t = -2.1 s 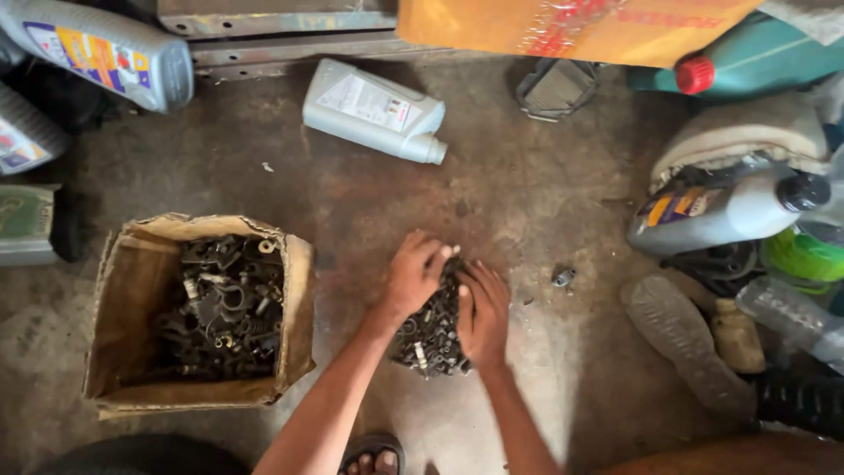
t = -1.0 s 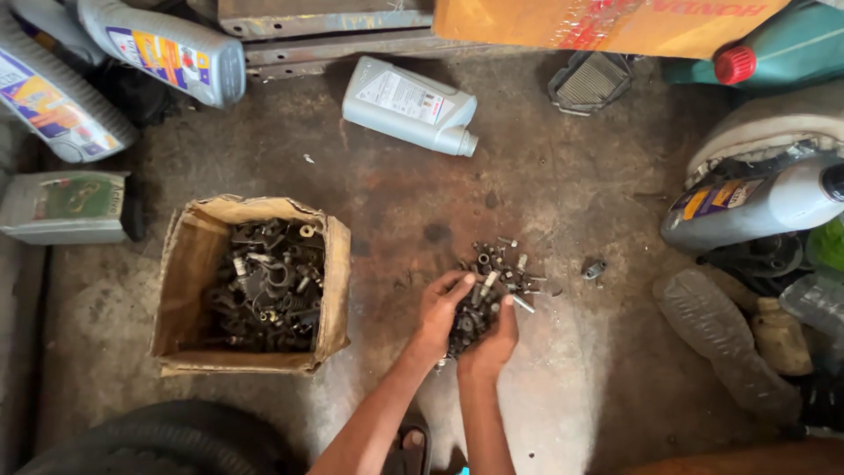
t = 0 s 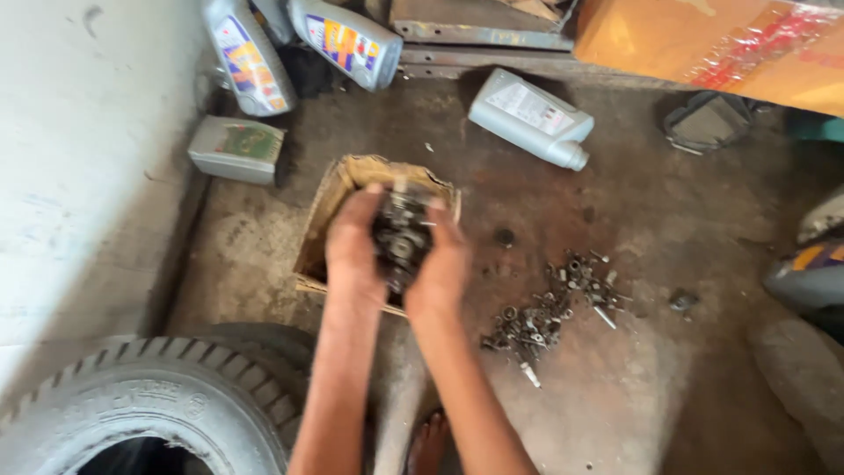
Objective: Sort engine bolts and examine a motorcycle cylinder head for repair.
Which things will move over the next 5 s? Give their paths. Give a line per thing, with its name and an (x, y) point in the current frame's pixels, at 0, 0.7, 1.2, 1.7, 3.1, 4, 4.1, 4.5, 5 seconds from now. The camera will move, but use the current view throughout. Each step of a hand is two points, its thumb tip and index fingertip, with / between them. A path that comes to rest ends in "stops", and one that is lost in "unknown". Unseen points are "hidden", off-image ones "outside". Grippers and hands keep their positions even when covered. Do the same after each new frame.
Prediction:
pile of loose bolts, nuts and washers: (401, 237) (552, 280) (552, 280) (538, 283) (549, 270) (495, 263) (440, 248) (514, 322) (487, 305)
left hand: (376, 191)/(393, 187) (504, 212)/(511, 195) (493, 237)/(497, 221) (501, 245)/(502, 223) (542, 256)/(547, 248) (481, 219)/(498, 220) (420, 204)/(439, 202) (348, 199)/(349, 185) (404, 213)/(406, 199)
right hand: (438, 210)/(429, 203) (508, 343)/(524, 321) (515, 315)/(525, 297) (574, 282)/(598, 263) (568, 273)/(565, 256) (528, 250)/(522, 225) (474, 229)/(469, 211) (427, 228)/(416, 213) (490, 287)/(506, 253)

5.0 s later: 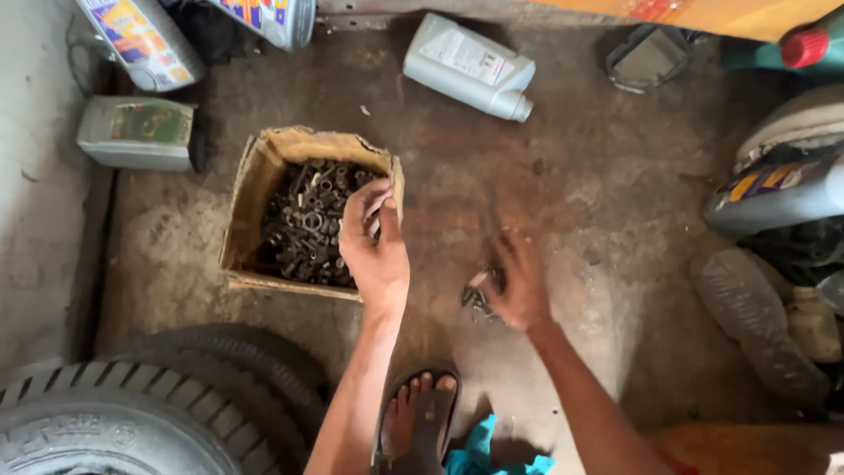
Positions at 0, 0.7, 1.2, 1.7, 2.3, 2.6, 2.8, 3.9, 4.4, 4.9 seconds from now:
pile of loose bolts, nuts and washers: (483, 293) (485, 308) (486, 300) (525, 303) (525, 303) (525, 303) (500, 280) (466, 280) (507, 298) (507, 298)
left hand: (386, 204)/(386, 189) (416, 216)/(418, 204) (430, 229)/(433, 213) (496, 337)/(500, 325) (477, 322)/(482, 275) (471, 311)/(481, 261) (464, 293)/(474, 256) (443, 270)/(446, 255) (460, 287)/(464, 258) (468, 297)/(473, 268)
right hand: (484, 273)/(498, 236) (468, 313)/(483, 301) (467, 299)/(480, 294) (459, 203)/(448, 207) (508, 189)/(508, 159) (516, 235)/(538, 207) (503, 284)/(526, 259) (467, 283)/(480, 277) (487, 210)/(497, 229) (385, 218)/(388, 197)

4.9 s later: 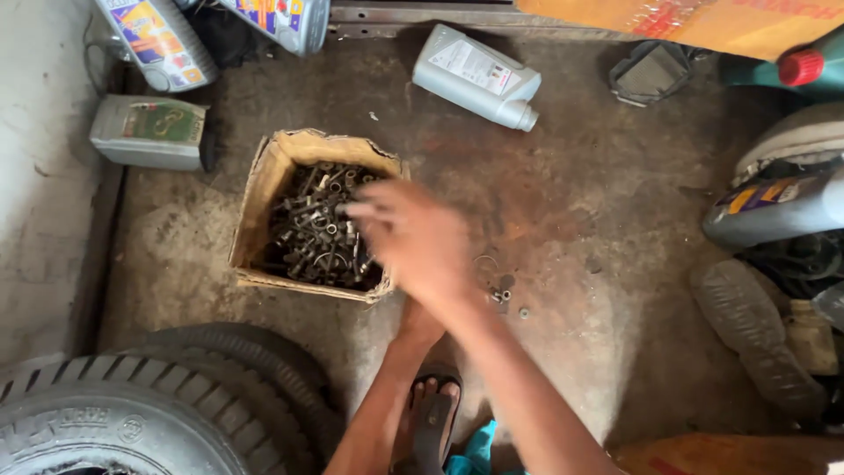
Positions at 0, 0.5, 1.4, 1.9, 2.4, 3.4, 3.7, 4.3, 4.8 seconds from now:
pile of loose bolts, nuts and washers: (500, 294) (486, 299) (485, 298) (407, 226) (480, 288) (470, 287) (477, 294) (477, 294) (469, 290)
left hand: (458, 295)/(462, 267) (468, 291)/(466, 269) (481, 289)/(479, 290) (387, 217)/(387, 208) (459, 264)/(471, 245) (447, 281)/(466, 262) (447, 289)/(463, 272) (453, 283)/(458, 275) (455, 289)/(461, 270)
right hand: (372, 217)/(375, 198) (479, 319)/(501, 289) (483, 308)/(488, 297) (404, 243)/(401, 214) (505, 271)/(511, 260) (473, 299)/(473, 263) (495, 277)/(492, 269) (462, 246)/(466, 229) (471, 293)/(477, 292)

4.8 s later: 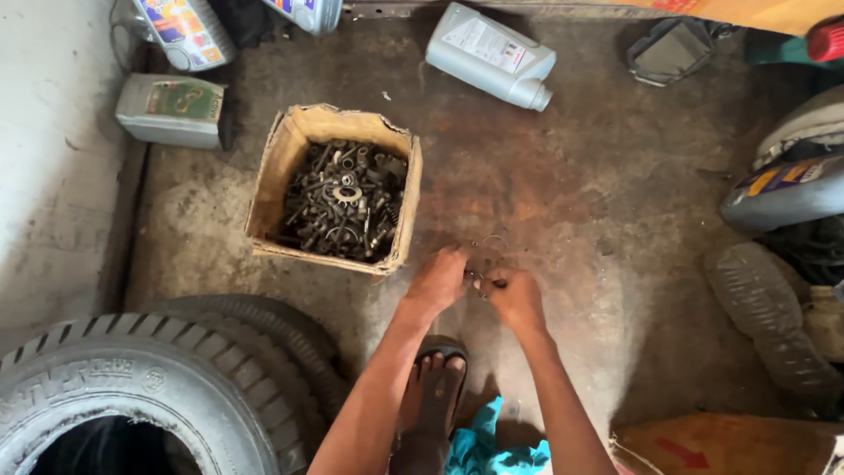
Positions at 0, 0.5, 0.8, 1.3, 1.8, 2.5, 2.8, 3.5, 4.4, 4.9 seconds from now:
pile of loose bolts, nuts and washers: (477, 281) (476, 273) (485, 285) (489, 288) (492, 292) (496, 289) (496, 291) (495, 292) hidden hidden
left hand: (464, 279)/(470, 260) (462, 268)/(465, 257) (466, 275)/(470, 263) (474, 274)/(477, 281) (475, 279)/(479, 278) (480, 292)/(485, 286) (482, 299)/(484, 291) (480, 292)/(488, 288) (480, 292)/(480, 289) (486, 295)/(484, 290)
right hand: (480, 284)/(485, 283) (480, 258)/(481, 243) (493, 256)/(497, 249) (444, 213)/(448, 204) (496, 303)/(504, 292) (498, 297)/(498, 283) (500, 300)/(500, 288) (504, 297)/(503, 285) (505, 269)/(514, 262) (502, 263)/(506, 254)

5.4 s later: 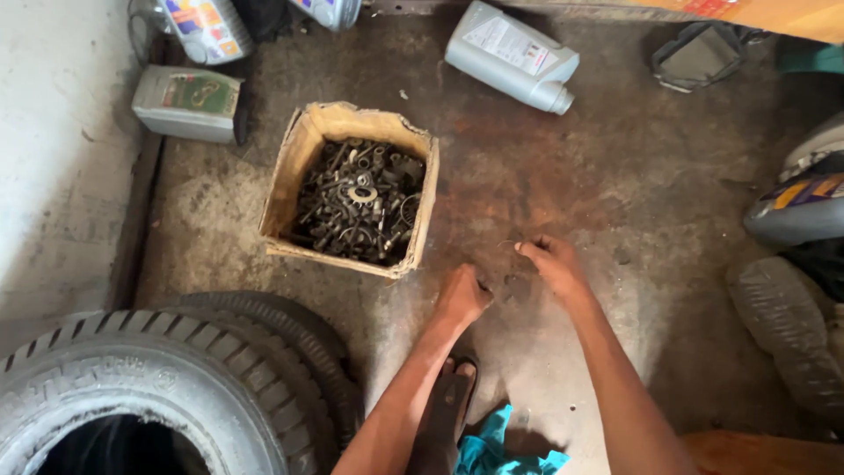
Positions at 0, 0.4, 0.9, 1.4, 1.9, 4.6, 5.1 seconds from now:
left hand: (487, 291)/(485, 285) (488, 289)/(487, 284) (492, 280)/(488, 276) (503, 266)/(506, 261) (517, 260)/(521, 246) (427, 272)/(407, 229) (318, 180)/(301, 163)
right hand: (520, 246)/(523, 250) (552, 226)/(554, 224) (505, 246)/(517, 241) (574, 236)/(555, 245) (532, 251)/(520, 240) outside (382, 230)/(419, 197)

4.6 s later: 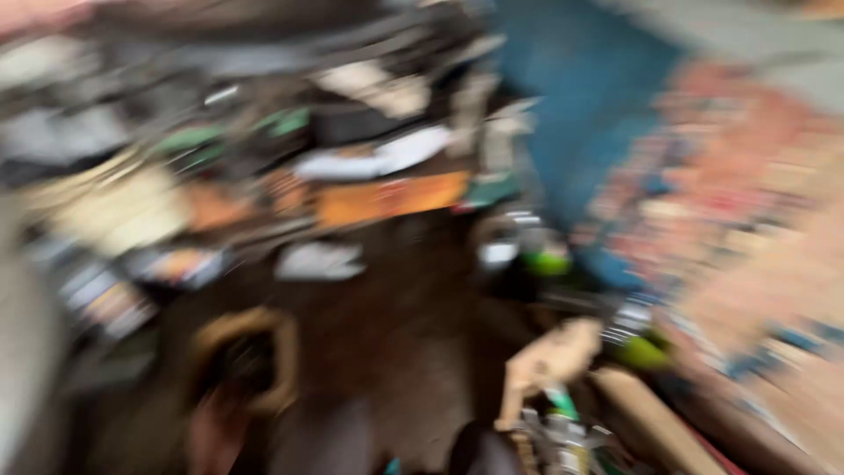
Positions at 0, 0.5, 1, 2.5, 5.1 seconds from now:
small open cardboard box of bolts: (244, 363) (244, 363) (185, 390) (404, 224) (404, 224)
teal cloth rag: (393, 466) (393, 466) hidden hidden outside
left hand: (274, 379)/(247, 359) (162, 374)/(141, 371) (124, 429)/(128, 416) (306, 305)/(307, 298) unknown
right hand: outside/(671, 460) (230, 373)/(253, 336) (218, 384)/(233, 375) unknown

